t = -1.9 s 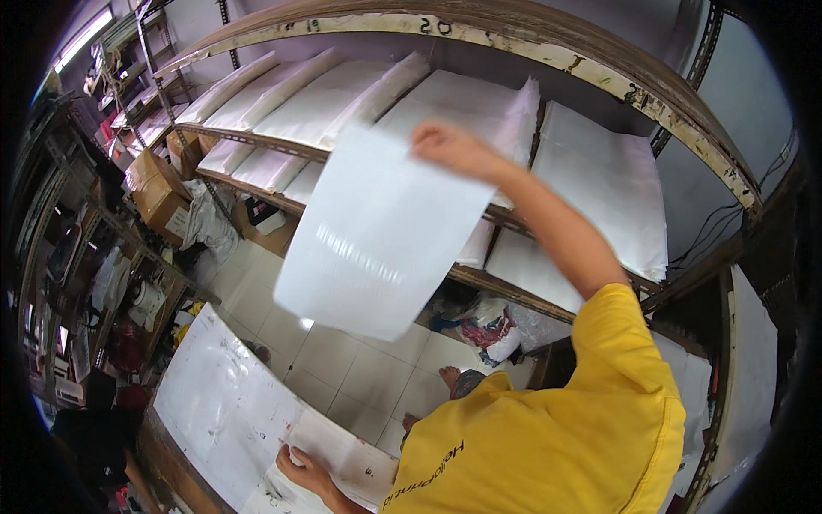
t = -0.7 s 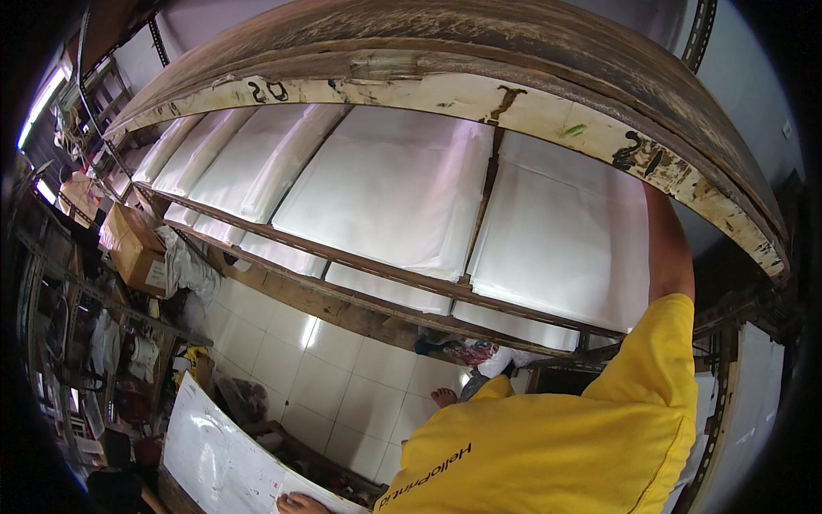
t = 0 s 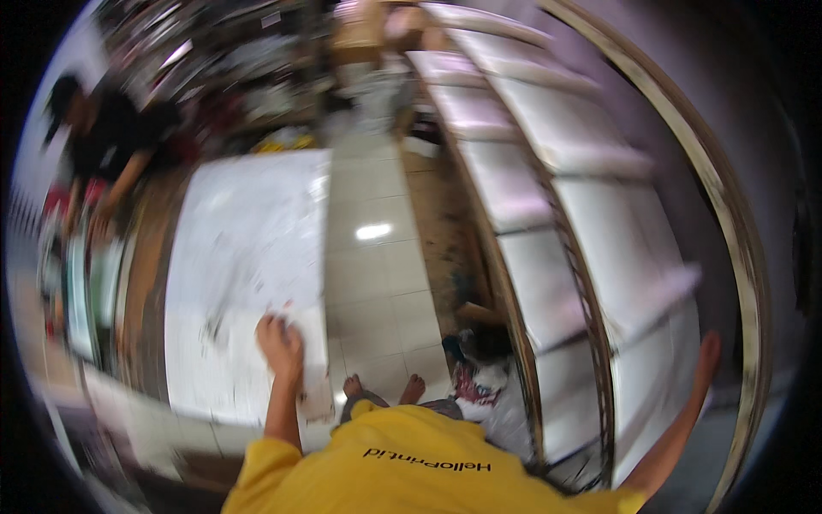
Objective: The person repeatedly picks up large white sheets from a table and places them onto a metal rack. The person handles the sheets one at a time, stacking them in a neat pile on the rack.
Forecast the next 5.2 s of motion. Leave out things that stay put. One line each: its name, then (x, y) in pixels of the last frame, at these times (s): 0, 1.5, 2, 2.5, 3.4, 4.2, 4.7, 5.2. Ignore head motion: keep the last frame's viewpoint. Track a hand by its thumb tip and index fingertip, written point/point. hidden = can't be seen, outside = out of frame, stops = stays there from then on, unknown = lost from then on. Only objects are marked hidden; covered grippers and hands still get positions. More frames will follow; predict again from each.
white plastic sheet: hidden (144, 296) (143, 316) (146, 306) (584, 310) (642, 409) (652, 401) (652, 401)
left hand: (291, 329)/(284, 319) (159, 344)/(152, 336) (171, 331)/(169, 328) (180, 328)/(177, 326) (291, 293)/(289, 283) (302, 290)/(294, 283) (293, 299)/(289, 288) (310, 295)/(303, 289)
right hand: (709, 344)/(714, 337) (318, 365)/(317, 356) (299, 363)/(300, 354) (287, 362)/(289, 348) (666, 347)/(672, 334) (668, 471)/(670, 471) (691, 413)/(700, 407) (442, 267)/(437, 253)

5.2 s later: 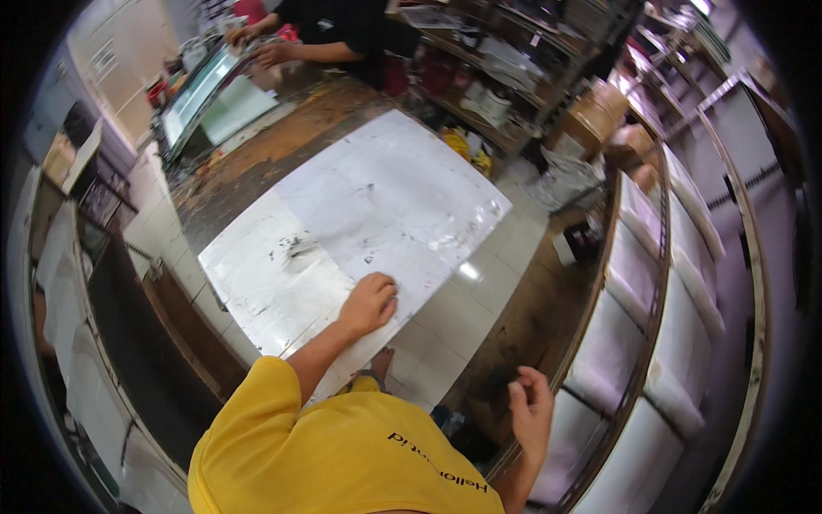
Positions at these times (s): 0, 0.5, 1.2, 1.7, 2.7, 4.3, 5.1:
white plastic sheet: (238, 109) (238, 109) (238, 109) (267, 154) (510, 309) (638, 490) hidden
left hand: (394, 301)/(394, 293) (392, 294)/(391, 287) (291, 225)/(283, 207) (260, 200)/(258, 198) (527, 311)/(518, 313) (488, 312)/(480, 311) (358, 270)/(353, 257)
right hand: (515, 387)/(520, 373) (420, 332)/(419, 325) (438, 330)/(437, 325) (425, 334)/(425, 329) (565, 310)/(565, 302) outside (572, 273)/(571, 263)

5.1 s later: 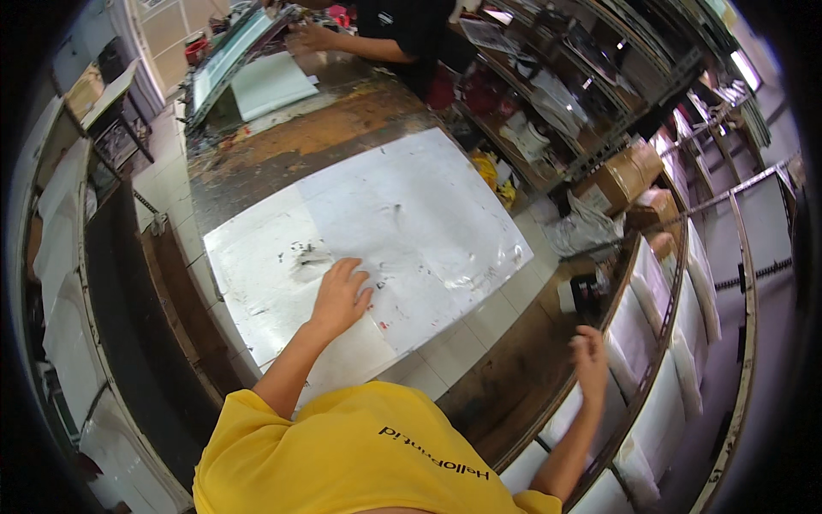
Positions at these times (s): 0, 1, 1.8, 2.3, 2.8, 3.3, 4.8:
white plastic sheet: (272, 85) (272, 85) (262, 123) (441, 271) (604, 439) outside hidden
left hand: (368, 292)/(366, 278) (318, 244)/(312, 222) (290, 157)/(288, 156) (478, 281)/(483, 273) (519, 294)/(522, 286) (422, 269)/(422, 266) (338, 292)/(333, 279)
right hand: (577, 341)/(578, 331) (441, 418)/(444, 419) (444, 405)/(442, 406) (451, 337)/(463, 322) (603, 456)/(612, 448) outside (514, 329)/(512, 326)

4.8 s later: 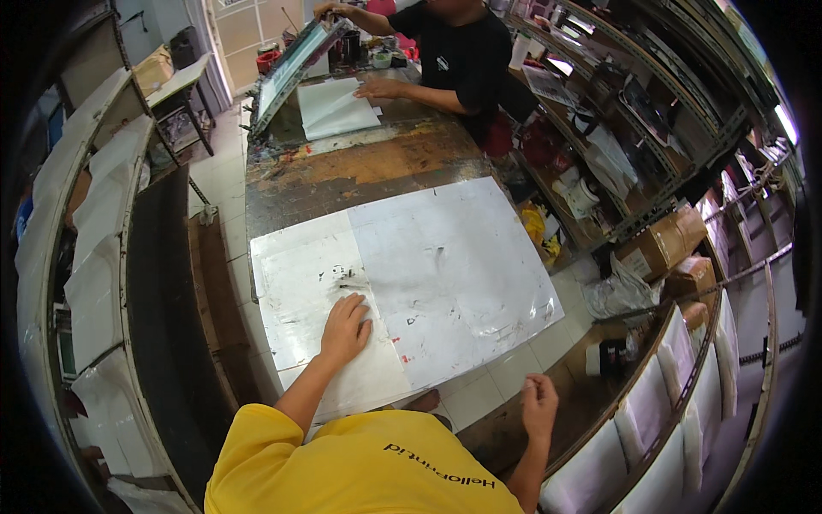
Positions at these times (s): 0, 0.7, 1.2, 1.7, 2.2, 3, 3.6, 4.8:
white plastic sheet: (337, 108) (337, 108) (356, 181) (517, 319) (715, 428) (659, 508) (681, 492) (681, 492)
white plastic sheet: hidden (340, 108) (340, 108) hidden hidden hidden hidden (350, 171)
left hand: (367, 321)/(365, 309) (371, 251)/(365, 234) (374, 221)/(369, 221) (566, 281)/(568, 269) (508, 264)/(506, 253) (504, 273)/(501, 267) (505, 278)/(504, 272) (339, 228)/(337, 220)
right hand: (530, 384)/(528, 381) (534, 387)/(534, 384) (531, 378)/(530, 373) (545, 324)/(546, 317) (691, 490)/(692, 487) unknown

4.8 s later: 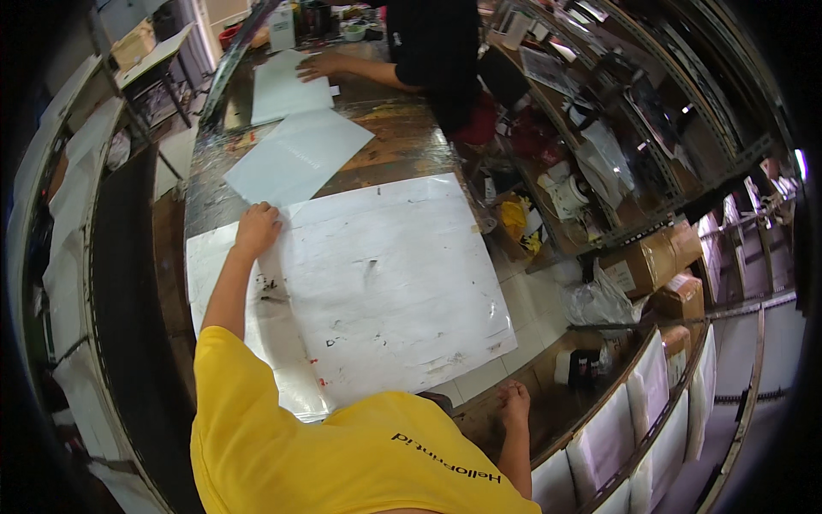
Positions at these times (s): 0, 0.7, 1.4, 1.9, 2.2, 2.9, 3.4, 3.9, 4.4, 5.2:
white plastic sheet: (299, 158) (286, 154) (460, 350) (632, 513) outside outside outside outside outside outside
white plastic sheet: (288, 85) (288, 85) (288, 85) (288, 85) (288, 85) (288, 85) (288, 85) (297, 172) (325, 232) (516, 327)
left hand: (276, 226)/(275, 216) (263, 207)/(260, 201) (515, 324)/(520, 310) (444, 296)/(447, 288) (444, 300)/(448, 293) (438, 306)/(444, 299) (427, 314)/(429, 304) (322, 226)/(320, 212) (405, 256)/(399, 256) (512, 280)/(512, 272)
right hand: (509, 383)/(508, 382) (481, 389)/(477, 387) (497, 371)/(502, 360) outside outside outside (636, 494)/(642, 490) (579, 378)/(580, 370) (459, 360)/(461, 350) (602, 352)/(604, 346)

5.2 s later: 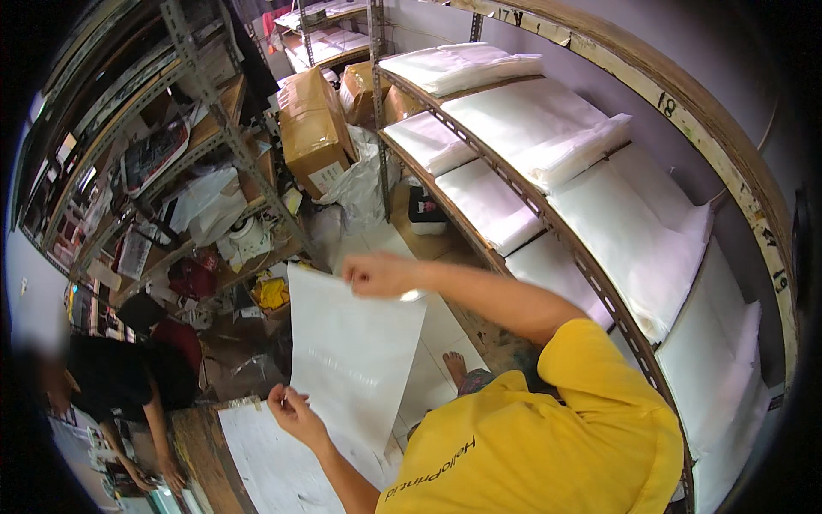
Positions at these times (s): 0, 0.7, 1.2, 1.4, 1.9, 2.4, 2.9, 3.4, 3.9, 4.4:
white plastic sheet: (349, 360) (536, 121) (544, 139) (551, 129) hidden hidden hidden hidden hidden (528, 116)
white plastic sheet: outside outside outside outside outside outside outside outside outside (335, 438)
left hand: (290, 394)/(284, 389) (307, 409)/(298, 410) (303, 410)/(292, 411) (322, 414)/(310, 416) (319, 397)/(307, 400) (314, 428)/(309, 424) (289, 510)/outside outside (276, 511)/(278, 513) (276, 382)/(265, 377)
right hand: (356, 290)/(353, 281) (601, 101)/(604, 101) (627, 132)/(629, 136) (633, 112)/(637, 112) (513, 62)/(515, 58) (326, 249)/(320, 247) (348, 326)/(347, 325) (379, 333)/(377, 331) (368, 374)/(362, 371) (334, 397)/(325, 395)

